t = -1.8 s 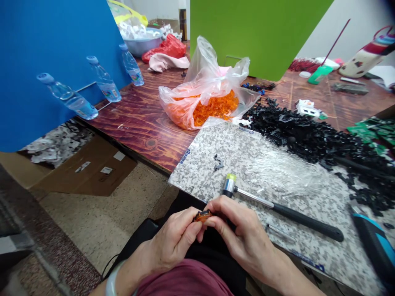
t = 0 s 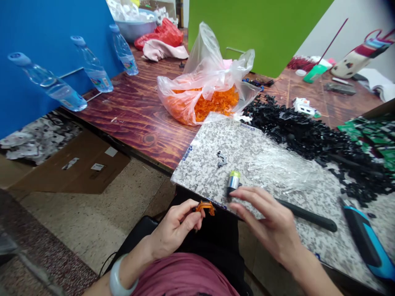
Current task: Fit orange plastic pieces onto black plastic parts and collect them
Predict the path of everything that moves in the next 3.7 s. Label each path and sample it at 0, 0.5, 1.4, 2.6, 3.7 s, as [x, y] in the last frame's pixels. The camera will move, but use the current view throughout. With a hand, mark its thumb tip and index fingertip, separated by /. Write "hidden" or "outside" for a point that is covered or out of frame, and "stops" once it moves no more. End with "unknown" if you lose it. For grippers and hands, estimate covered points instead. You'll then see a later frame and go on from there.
orange and black plastic assembly: [206, 207] [204, 197] [203, 198] [217, 226] [214, 202]
small mallet with black handle: [279, 202] [287, 204] [258, 225] [284, 202] [290, 220]
left hand: [201, 213]/[204, 222] [202, 198]/[202, 209] [201, 198]/[201, 209] [208, 229]/[217, 229] [211, 204]/[211, 215]
right hand: [236, 206]/[231, 197] [260, 196]/[259, 194] [231, 213]/[228, 217] [226, 234]/[223, 230] [285, 224]/[275, 220]

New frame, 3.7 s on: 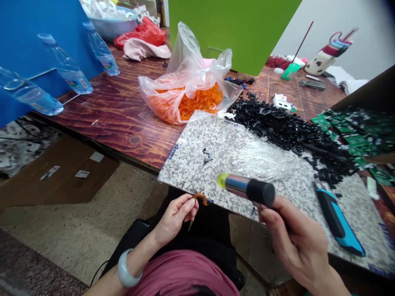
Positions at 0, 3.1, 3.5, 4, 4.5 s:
small mallet with black handle: [262, 206] [263, 191] stops
black plastic part: [206, 155] [207, 158] [199, 187] [200, 188] [192, 189]
right hand: [260, 210]/[252, 207] [204, 156]/[205, 160] [211, 176]/[202, 182] [244, 150]/[239, 156] [280, 146]/[282, 143]

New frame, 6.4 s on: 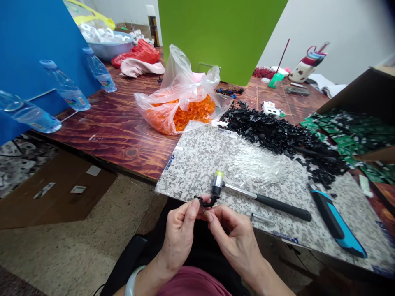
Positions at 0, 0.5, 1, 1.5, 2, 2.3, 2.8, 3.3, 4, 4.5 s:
black plastic part: [206, 202] [208, 201] [208, 201] [204, 203] [203, 213] [203, 225] [203, 217] stops
left hand: [199, 201]/[209, 197] [206, 202]/[213, 197] [204, 201]/[212, 200] [202, 206]/[205, 217] [204, 216]/[202, 237] [206, 221]/[206, 241] [200, 213]/[206, 219] [199, 216]/[206, 219] [203, 213]/[208, 218] [203, 214]/[208, 215]
right hand: [209, 216]/[207, 225] [210, 213]/[209, 225] [208, 214]/[207, 224] [209, 212]/[211, 209] [211, 223]/[207, 226] [210, 234]/[213, 238] [207, 225]/[209, 215] [206, 223]/[207, 224] [206, 223]/[206, 214] [202, 227]/[206, 211]

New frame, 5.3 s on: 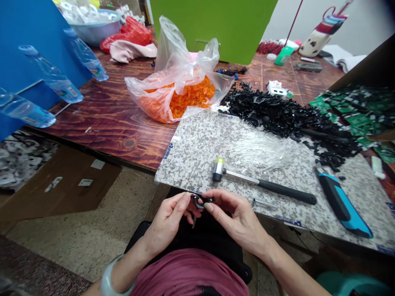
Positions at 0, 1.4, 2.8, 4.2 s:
black plastic part: [201, 201] [208, 195] [205, 204] [202, 201]
left hand: [192, 194]/[202, 208] [201, 207]/[206, 220] [197, 205]/[196, 223] [202, 205]/[204, 221]
right hand: [207, 205]/[200, 200] [207, 204]/[208, 215] [212, 199]/[209, 210] [209, 203]/[209, 206]

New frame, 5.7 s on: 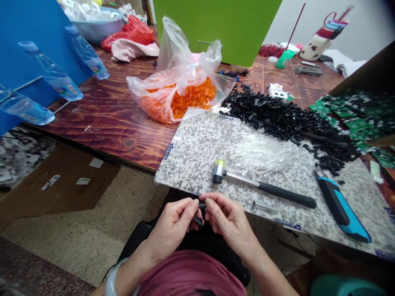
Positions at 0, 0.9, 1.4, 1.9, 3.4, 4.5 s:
black plastic part: [200, 210] [194, 202] [182, 175] hidden [177, 187] [183, 190]
left hand: [200, 203]/[202, 222] [196, 206]/[193, 225] [175, 177]/[186, 186] unknown
right hand: [207, 201]/[200, 201] [199, 199]/[200, 207] [208, 98]/[209, 101] [205, 99]/[209, 99] [192, 188]/[188, 189] [198, 191]/[193, 191]

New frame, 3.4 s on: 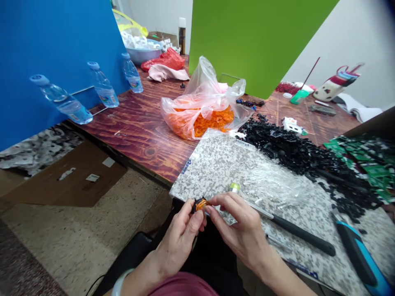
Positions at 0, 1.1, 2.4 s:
black plastic part: [196, 204] [202, 208] [206, 217]
orange plastic piece: [201, 205] [207, 209] [205, 221]
left hand: [201, 210]/[205, 220] [203, 216]/[207, 228] [201, 225]/[205, 239]
right hand: [211, 208]/[208, 209] [217, 212]/[214, 212] [209, 222]/[206, 223]

